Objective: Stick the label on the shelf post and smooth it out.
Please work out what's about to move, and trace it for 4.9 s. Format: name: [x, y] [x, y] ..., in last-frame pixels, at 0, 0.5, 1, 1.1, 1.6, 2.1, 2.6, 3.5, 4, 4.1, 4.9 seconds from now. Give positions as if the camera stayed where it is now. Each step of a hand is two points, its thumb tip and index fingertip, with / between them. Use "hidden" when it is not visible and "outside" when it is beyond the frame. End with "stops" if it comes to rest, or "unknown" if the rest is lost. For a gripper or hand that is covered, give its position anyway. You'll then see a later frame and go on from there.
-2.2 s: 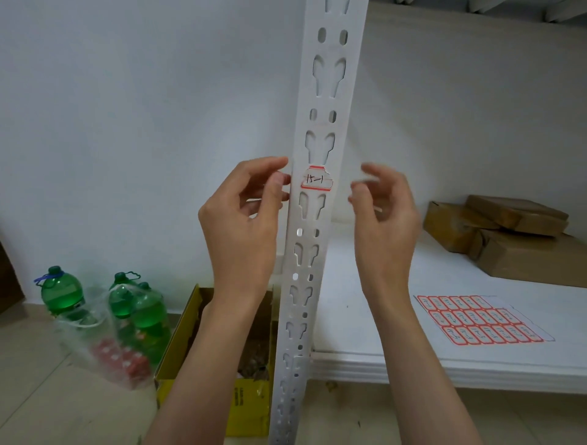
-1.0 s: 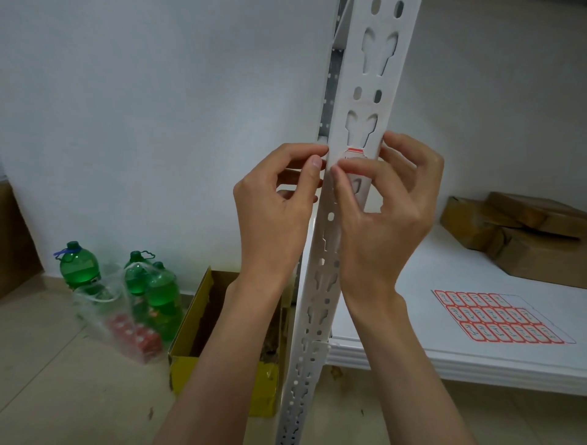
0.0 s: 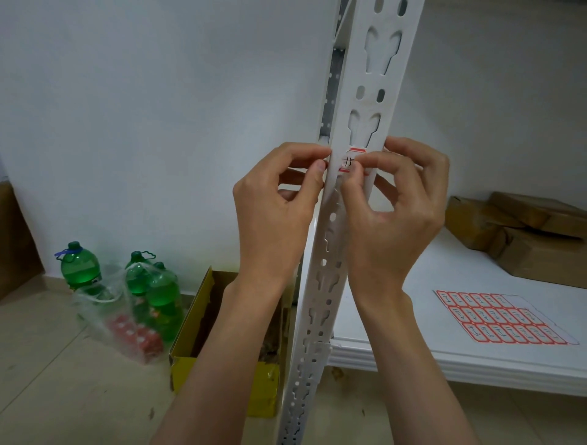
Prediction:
red-bordered white label marked 15-1: [352, 159] [358, 154] [357, 159] [356, 157] [357, 153] [354, 161] [358, 161] [361, 167] [356, 158] [356, 160] [362, 162]
left hand: [318, 158]/[320, 147] [317, 160]/[321, 149] [317, 159]/[320, 150] [317, 158]/[321, 149] [319, 160]/[321, 150] [335, 164]/[325, 154] [351, 163]/[338, 160] [347, 166]/[350, 162] [344, 158]/[333, 151] [351, 158]/[335, 148] [358, 146]/[350, 147]
right hand: [358, 160]/[364, 160] [341, 162]/[349, 163] [350, 160]/[361, 161] [345, 163]/[358, 162] [343, 164]/[351, 164] [372, 157]/[381, 150] [378, 159]/[381, 158] [345, 173]/[355, 156] [365, 160]/[377, 156] [367, 158]/[380, 154] [372, 157]/[381, 158]

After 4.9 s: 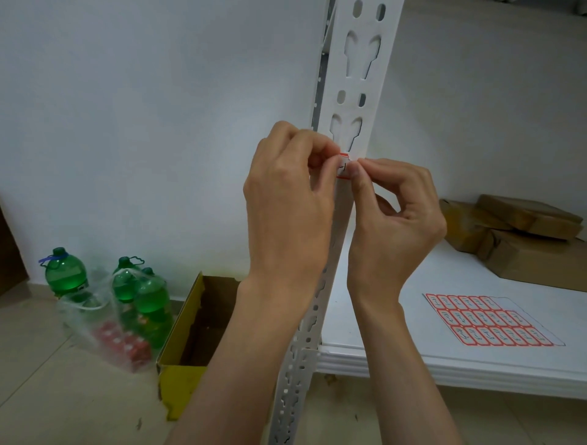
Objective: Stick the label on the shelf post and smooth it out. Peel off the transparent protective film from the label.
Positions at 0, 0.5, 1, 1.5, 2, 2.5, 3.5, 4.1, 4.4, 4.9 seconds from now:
left hand: [341, 151]/[333, 151] [341, 158]/[331, 151] [338, 147]/[329, 153] [330, 153]/[326, 162] [332, 155]/[333, 163] [336, 150]/[321, 153] [387, 290]/[389, 294] [377, 310]/[376, 309] [378, 304]/[388, 306] [386, 283]/[375, 300]
right hand: [354, 161]/[364, 162] [359, 161]/[367, 157] [361, 163]/[366, 157] [361, 164]/[362, 154] [353, 164]/[352, 160] [379, 170]/[390, 181] [390, 296]/[383, 294] [395, 301]/[389, 302] [391, 303]/[385, 298] [388, 291]/[390, 292]

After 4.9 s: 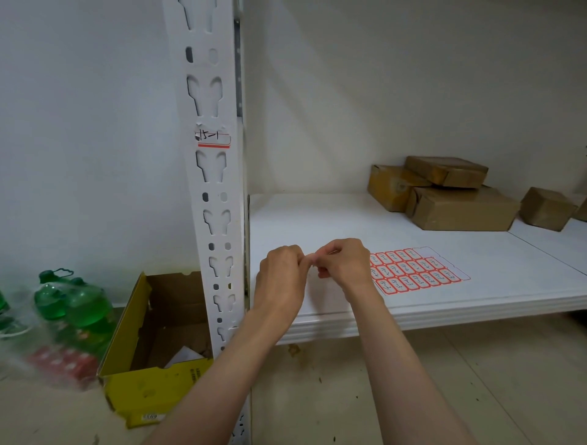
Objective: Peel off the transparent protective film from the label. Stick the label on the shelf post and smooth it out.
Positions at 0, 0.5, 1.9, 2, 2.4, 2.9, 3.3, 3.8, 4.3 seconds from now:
small scrap of transparent film: [311, 258] [309, 261] hidden hidden hidden hidden hidden [269, 287] [269, 287]
left hand: [310, 251]/[303, 269] [303, 257]/[302, 258] [307, 236]/[314, 213] [308, 263]/[321, 234] [293, 192]/[304, 187] [142, 99]/[176, 83] [162, 100]/[213, 113] [170, 92]/[215, 119] [162, 116]/[213, 121]
right hand: [316, 258]/[317, 259] [318, 261]/[318, 262] [314, 179]/[298, 170] [317, 177]/[303, 166] [291, 133]/[282, 120] [191, 115]/[213, 91] [196, 122]/[201, 102] [196, 117]/[197, 111] [197, 117]/[205, 104]

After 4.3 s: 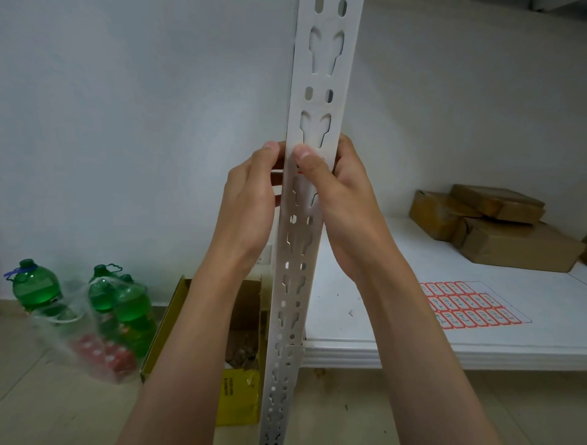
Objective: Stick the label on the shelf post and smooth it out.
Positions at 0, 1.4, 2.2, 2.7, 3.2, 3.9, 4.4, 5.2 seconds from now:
left hand: [267, 143]/[307, 149] [288, 155]/[283, 142] [268, 154]/[275, 139] [269, 155]/[274, 141] [273, 158]/[275, 144] [274, 157]/[276, 144] [288, 141]/[278, 125] [294, 144]/[304, 162]
right hand: [299, 146]/[302, 133] [317, 169]/[323, 143] [302, 154]/[341, 134] [306, 156]/[313, 155] [308, 154]/[315, 158] [307, 150]/[315, 154] [361, 142]/[350, 140] [340, 152]/[341, 156]

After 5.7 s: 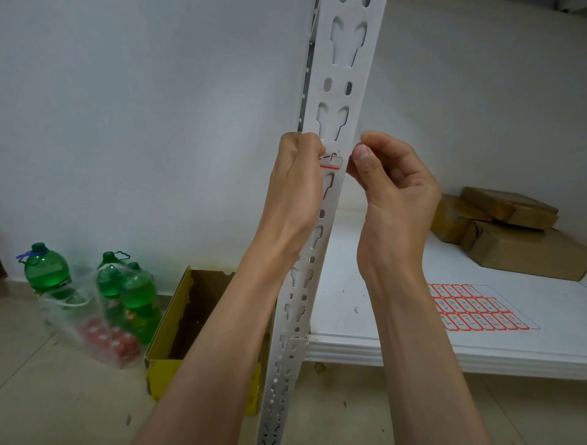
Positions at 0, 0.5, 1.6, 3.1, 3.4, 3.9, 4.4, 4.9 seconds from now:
left hand: [311, 137]/[326, 151] [312, 135]/[327, 155] [319, 135]/[328, 149] [302, 142]/[323, 164] [304, 147]/[326, 144] [325, 144]/[328, 149] [360, 172]/[325, 140] [277, 123]/[282, 155]
right hand: [362, 152]/[365, 140] [357, 146]/[361, 152] [356, 149]/[356, 142] [368, 147]/[366, 148] [378, 187]/[380, 189] [361, 269]/[358, 271] [377, 241]/[361, 231] [323, 141]/[335, 114]

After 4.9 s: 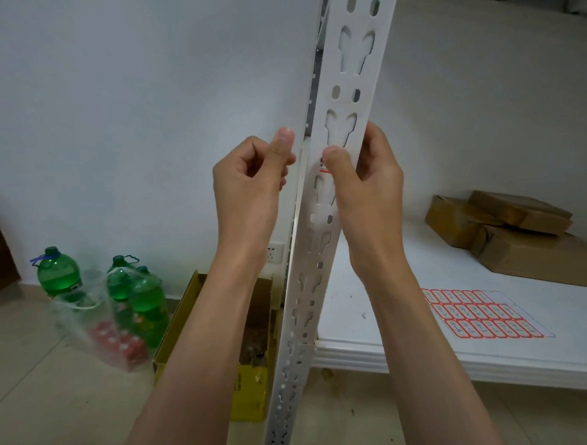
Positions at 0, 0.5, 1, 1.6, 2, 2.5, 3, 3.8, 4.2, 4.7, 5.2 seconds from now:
left hand: [285, 130]/[290, 161] [272, 128]/[302, 147] [271, 130]/[306, 151] [270, 131]/[307, 150] [270, 133]/[307, 154] [270, 134]/[307, 153] [269, 135]/[308, 152] [265, 133]/[308, 152] stops
right hand: [331, 147]/[342, 120] [320, 152]/[340, 124] [323, 150]/[345, 123] [326, 147]/[345, 126] [322, 146]/[341, 125] [320, 145]/[341, 121] [323, 144]/[345, 129] [318, 140]/[339, 123] [326, 142]/[337, 128] stops

